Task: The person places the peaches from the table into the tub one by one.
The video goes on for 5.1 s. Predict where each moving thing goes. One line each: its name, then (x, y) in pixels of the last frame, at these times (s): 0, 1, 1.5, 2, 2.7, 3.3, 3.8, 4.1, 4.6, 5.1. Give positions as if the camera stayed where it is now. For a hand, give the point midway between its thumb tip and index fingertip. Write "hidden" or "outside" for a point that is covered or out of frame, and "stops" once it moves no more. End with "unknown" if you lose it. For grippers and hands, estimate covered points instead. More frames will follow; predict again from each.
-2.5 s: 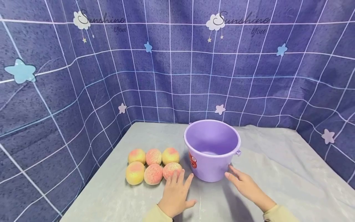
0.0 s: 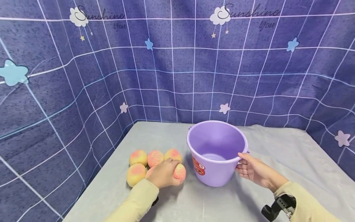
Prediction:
pink and yellow peach: (176, 174) (175, 169) (176, 166) (175, 161) (178, 153) (183, 141) (189, 135) (195, 132) (200, 129) (210, 131)
left hand: (177, 172) (175, 166) (175, 164) (173, 160) (176, 151) (181, 139) (186, 132) (193, 128) (199, 124) (208, 126)

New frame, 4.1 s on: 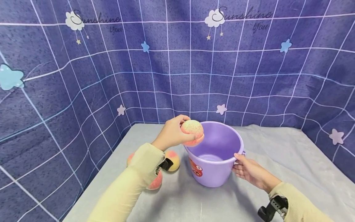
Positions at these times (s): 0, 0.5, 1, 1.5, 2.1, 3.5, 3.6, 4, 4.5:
pink and yellow peach: (191, 133) (197, 130) (205, 132) (211, 132) (211, 136) (213, 134) (213, 134) (213, 137) (212, 138)
left hand: (189, 129) (195, 125) (204, 127) (211, 127) (211, 131) (212, 130) (212, 130) (212, 132) (211, 133)

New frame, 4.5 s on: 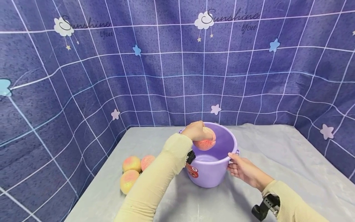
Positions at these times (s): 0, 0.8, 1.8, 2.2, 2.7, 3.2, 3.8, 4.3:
pink and yellow peach: (205, 139) (205, 140) (198, 157) stops
left hand: (204, 134) (205, 138) (199, 135) (198, 139) (198, 141) (186, 146) (174, 154) (161, 162)

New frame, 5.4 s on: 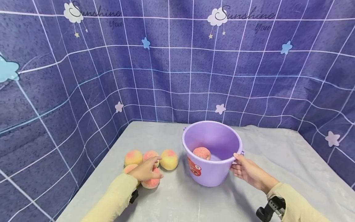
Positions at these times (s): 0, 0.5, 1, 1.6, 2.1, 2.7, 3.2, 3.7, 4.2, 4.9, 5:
pink and yellow peach: (151, 178) (152, 178) (151, 178) (152, 178) (151, 175) (152, 165) (152, 159) (151, 154) (153, 150) (157, 140) (158, 139)
left hand: (159, 167) (156, 173) (154, 179) (154, 179) (153, 175) (154, 164) (154, 159) (153, 153) (155, 148) (158, 137) (158, 136)

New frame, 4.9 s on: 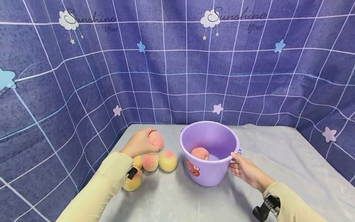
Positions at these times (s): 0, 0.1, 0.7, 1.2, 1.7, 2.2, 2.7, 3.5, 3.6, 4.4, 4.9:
pink and yellow peach: (153, 142) (154, 141) (156, 136) (164, 137) (170, 136) (174, 137) (181, 137) (190, 137) (191, 137) (197, 137) (201, 137)
left hand: (155, 139) (155, 138) (155, 132) (164, 132) (170, 131) (174, 132) (181, 131) (191, 133) (191, 133) (199, 134) (203, 135)

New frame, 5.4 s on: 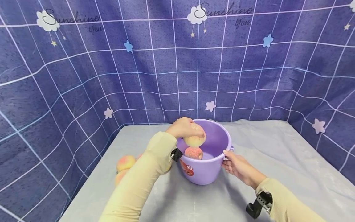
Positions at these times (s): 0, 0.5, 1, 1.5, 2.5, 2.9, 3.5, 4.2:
pink and yellow peach: (194, 135) (199, 134) (197, 135) (196, 136) (197, 135) (212, 152) hidden hidden
left hand: (195, 132) (200, 131) (198, 132) (198, 134) (199, 132) (199, 132) (196, 133) (189, 136)

